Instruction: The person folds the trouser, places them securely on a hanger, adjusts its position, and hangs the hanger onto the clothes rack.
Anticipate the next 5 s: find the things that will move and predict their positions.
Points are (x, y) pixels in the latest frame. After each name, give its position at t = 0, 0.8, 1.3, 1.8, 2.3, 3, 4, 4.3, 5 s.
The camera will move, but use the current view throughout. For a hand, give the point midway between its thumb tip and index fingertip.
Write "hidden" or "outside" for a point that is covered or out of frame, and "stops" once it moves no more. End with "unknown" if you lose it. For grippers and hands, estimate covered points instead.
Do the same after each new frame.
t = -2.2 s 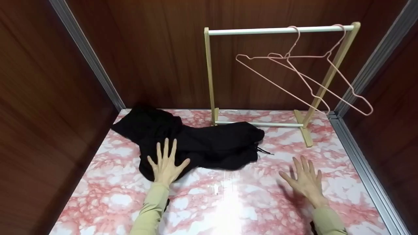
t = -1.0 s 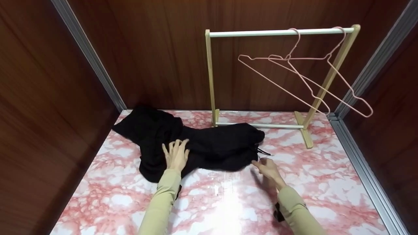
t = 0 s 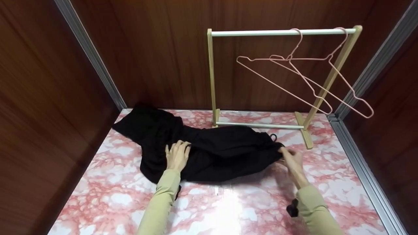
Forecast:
black trousers: (199, 151) (216, 158) (219, 161) (219, 161) (219, 160) (218, 163) (228, 161) stops
left hand: (194, 143) (196, 152) (196, 154) (192, 149) (183, 154) (168, 150) (147, 151) (164, 153) (169, 150)
right hand: (283, 147) (322, 161) (326, 175) (315, 157) (303, 161) (311, 157) (340, 156) (321, 156) (305, 160)

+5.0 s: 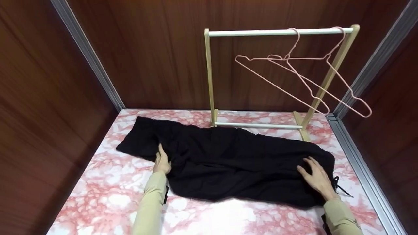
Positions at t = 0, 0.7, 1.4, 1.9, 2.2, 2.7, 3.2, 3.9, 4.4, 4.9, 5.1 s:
left hand: (168, 151) (166, 160) (132, 152) (183, 163) (183, 165) (182, 157) (200, 186) (184, 144) (179, 145) (154, 164) (152, 168)
right hand: (304, 160) (303, 165) (303, 165) (299, 169) (294, 173) (302, 158) (292, 164) (301, 150) (306, 159) (326, 178) (328, 184)

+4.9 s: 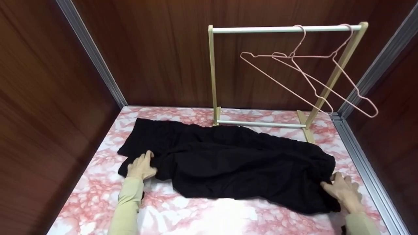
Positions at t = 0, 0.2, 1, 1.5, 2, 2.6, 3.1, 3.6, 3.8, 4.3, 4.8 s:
black trousers: (228, 163) (228, 163) (234, 165) (236, 168) (236, 170) (236, 170) (236, 168) (235, 170) (235, 175) stops
left hand: (157, 162) (154, 165) (136, 142) (132, 141) (151, 176) (153, 190) unknown
right hand: (329, 178) (332, 184) (360, 175) (369, 174) (319, 190) (313, 206) (320, 191) (320, 198) (315, 189) (314, 165) (298, 163)

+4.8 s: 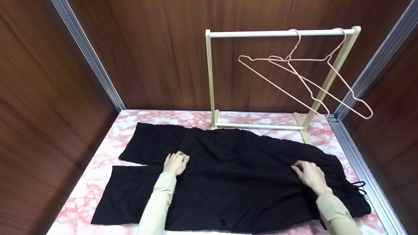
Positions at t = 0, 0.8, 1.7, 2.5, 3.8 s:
left hand: (191, 156) (184, 152) (163, 151) (171, 146) (181, 140)

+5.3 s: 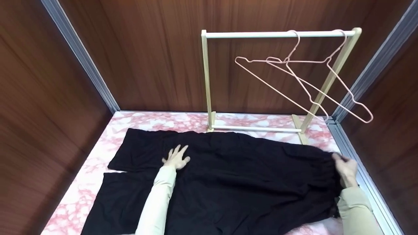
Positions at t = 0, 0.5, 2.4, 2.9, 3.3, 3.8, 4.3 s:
left hand: (191, 150) (192, 152) (189, 180) (187, 180) (187, 181) (178, 193) (165, 207)
right hand: (338, 152) (340, 147) (351, 189) unknown

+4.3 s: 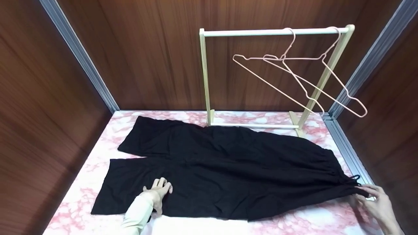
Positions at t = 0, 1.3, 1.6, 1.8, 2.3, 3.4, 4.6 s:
black trousers: (227, 172) (228, 162) (228, 159) (228, 157) (231, 153) (232, 150) (222, 168)
left hand: (166, 203) (97, 163) (92, 152) (93, 144) (98, 127) (154, 120) (179, 166)
right hand: (357, 191) (367, 181) unknown

